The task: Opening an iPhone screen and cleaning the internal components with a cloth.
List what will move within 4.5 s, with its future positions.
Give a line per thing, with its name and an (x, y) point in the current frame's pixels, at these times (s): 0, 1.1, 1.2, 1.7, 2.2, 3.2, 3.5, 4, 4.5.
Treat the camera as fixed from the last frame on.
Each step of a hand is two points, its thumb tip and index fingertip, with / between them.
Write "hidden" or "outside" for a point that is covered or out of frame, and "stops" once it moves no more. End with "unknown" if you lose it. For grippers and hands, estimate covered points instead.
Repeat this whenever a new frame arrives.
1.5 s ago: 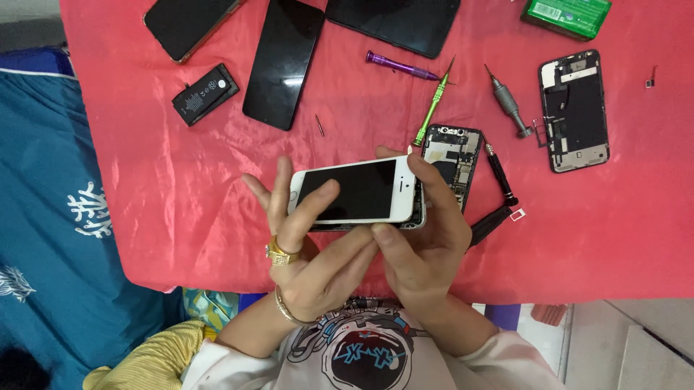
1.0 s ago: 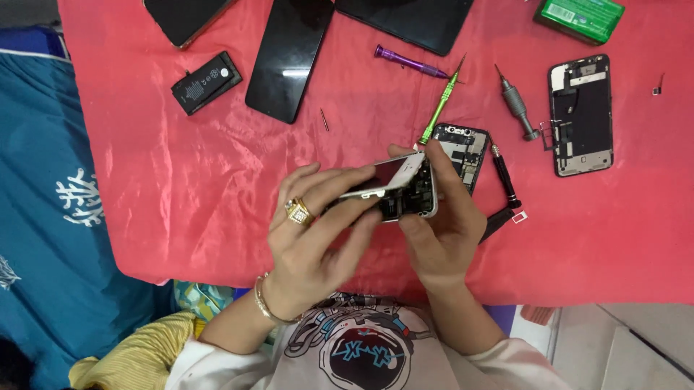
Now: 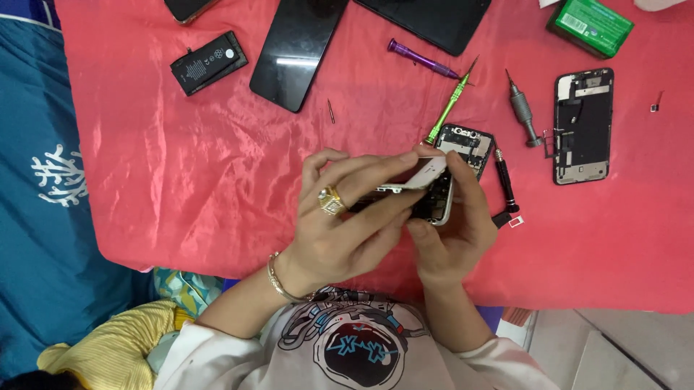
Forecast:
white iPhone: (399, 191) (427, 213) (425, 206) (443, 203) (444, 207) (438, 223) (450, 224) (463, 225) (473, 217)
left hand: (405, 202)/(422, 195) (412, 227)/(421, 214) (395, 216)/(414, 203) (407, 216)/(431, 208) (415, 240)/(447, 219) (419, 274)/(442, 247) (423, 259)/(444, 232) (421, 241)/(437, 226) (448, 238)/(461, 208)
right hand: (418, 226)/(452, 158) (448, 259)/(490, 168) (437, 248)/(491, 166) (448, 246)/(509, 172) (470, 254)/(520, 174) (457, 267)/(539, 202) (470, 258)/(537, 202) (482, 273)/(551, 197) (488, 268)/(538, 188)

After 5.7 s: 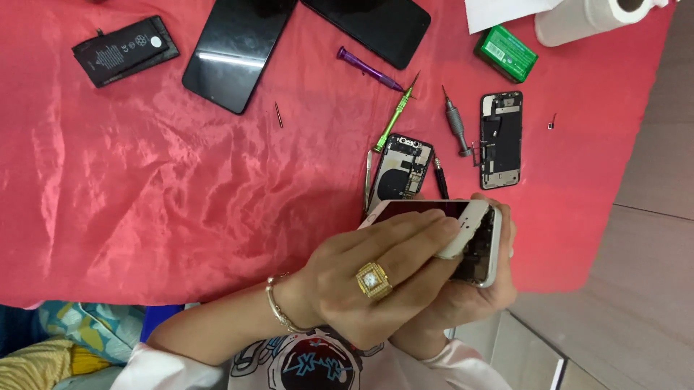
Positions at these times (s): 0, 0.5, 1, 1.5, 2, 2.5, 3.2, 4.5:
white iPhone: (436, 233) (428, 239) (424, 248) (432, 252) (426, 242) (422, 241) (416, 241) (366, 181)
left hand: (425, 292)/(458, 253) (429, 293)/(459, 261) (464, 324)/(465, 283) (440, 336)/(462, 292) (429, 324)/(450, 287) (410, 322)/(440, 292) (415, 321)/(435, 278) (355, 180)/(353, 178)
right hand: (492, 224)/(470, 223) (484, 242)/(501, 211) (490, 272)/(502, 213) (473, 318)/(515, 231) (498, 259)/(500, 233) (507, 247)/(474, 223) (442, 279)/(461, 212) (367, 221)/(413, 163)

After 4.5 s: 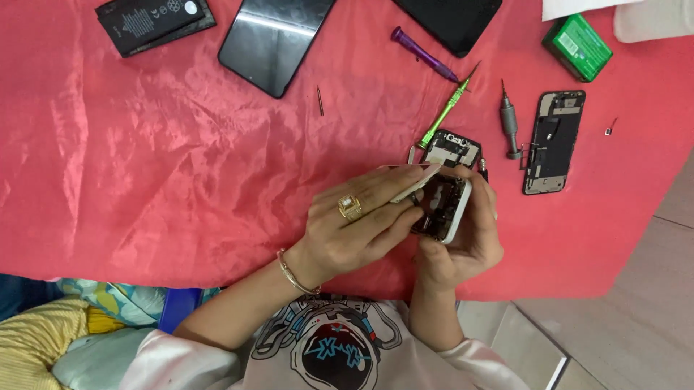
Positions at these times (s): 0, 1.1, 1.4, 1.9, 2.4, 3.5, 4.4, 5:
white iPhone: (426, 199) (378, 188) (380, 189) (384, 187) (383, 190) (366, 187) (370, 188) (360, 186)
left hand: (421, 203)/(419, 200) (366, 224)/(380, 221) (370, 233)/(390, 208) (378, 235)/(396, 205) (375, 243)/(397, 206) (349, 214)/(368, 214) (346, 216)/(359, 210) (345, 246)/(356, 215)
right hand: (419, 239)/(474, 179) (393, 234)/(438, 190) (399, 241)/(444, 197) (401, 238)/(450, 195) (410, 217)/(441, 191) (377, 226)/(424, 182) (371, 232)/(421, 183) (365, 233)/(413, 192)

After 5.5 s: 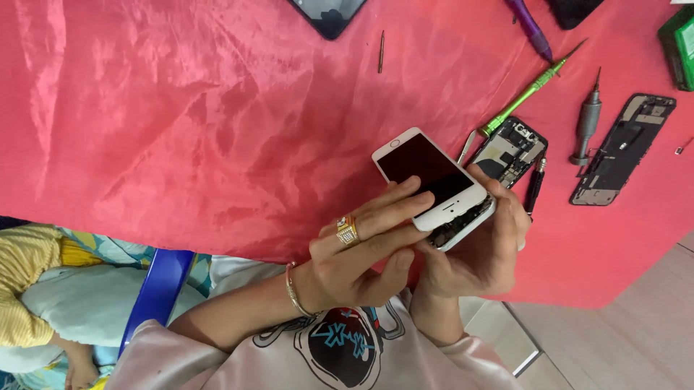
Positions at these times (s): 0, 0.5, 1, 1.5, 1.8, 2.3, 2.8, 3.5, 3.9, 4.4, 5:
white iPhone: (434, 186) (427, 182) (420, 179) (416, 174) (412, 171) stops
left hand: (405, 248)/(427, 226) (399, 253)/(427, 225) (392, 247)/(423, 221) (378, 238)/(420, 217) (371, 238)/(418, 210) (367, 235)/(410, 219) (355, 231)/(412, 210) (363, 235)/(413, 215) stops
right hand: (423, 240)/(504, 204) (425, 243)/(497, 206) (422, 248)/(495, 199) (417, 243)/(489, 192) (412, 238)/(482, 189) (402, 228)/(479, 179) (399, 229)/(474, 171) (414, 238)/(488, 186) (398, 231)/(487, 187) stops

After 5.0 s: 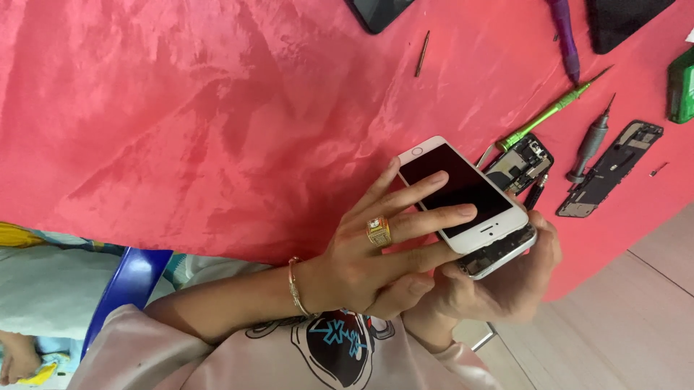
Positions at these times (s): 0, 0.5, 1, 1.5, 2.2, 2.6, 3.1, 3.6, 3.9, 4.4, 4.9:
white iPhone: (465, 202) (466, 202) (462, 202) (462, 202) (474, 203) (475, 206) (487, 215) (486, 209) (476, 204) (471, 200) (471, 198)
left hand: (422, 279)/(462, 250) (422, 279)/(468, 247) (421, 281)/(469, 250) (442, 283)/(481, 239) (453, 291)/(483, 246) (452, 284)/(469, 249) (475, 242)/(490, 226) (464, 255)/(489, 233) (441, 266)/(447, 250) (443, 279)/(464, 248) (440, 271)/(459, 241)
right hand: (455, 265)/(542, 230) (455, 267)/(542, 229) (454, 266)/(534, 216) (461, 252)/(505, 213) (484, 275)/(529, 203) (469, 273)/(548, 222) (456, 274)/(550, 226) (467, 271)/(557, 227) (461, 273)/(555, 229) stops

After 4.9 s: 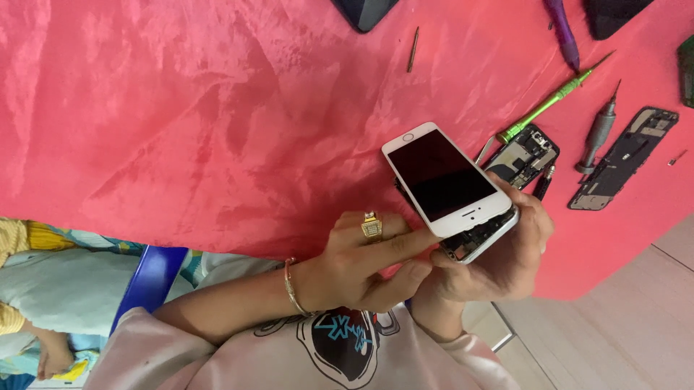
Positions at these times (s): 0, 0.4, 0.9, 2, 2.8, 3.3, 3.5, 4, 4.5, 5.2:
white iPhone: (449, 187) (449, 187) (447, 185) (444, 187) (438, 185) (435, 190) (445, 196) (467, 221) (476, 222) (483, 224)
left hand: (421, 259)/(439, 230) (419, 257)/(443, 230) (414, 255)/(444, 230) (423, 268)/(449, 232) (433, 267)/(444, 225) (418, 271)/(435, 236) (425, 273)/(422, 252) (455, 246)/(517, 224) (476, 255)/(530, 196) (491, 250)/(504, 191)
right hand: (441, 265)/(528, 212) (442, 257)/(533, 214) (439, 258)/(527, 210) (438, 256)/(517, 201) (437, 254)/(497, 188) (438, 259)/(513, 192) (442, 266)/(520, 209) (449, 272)/(531, 213) (466, 268)/(521, 197) (489, 228)/(514, 208)

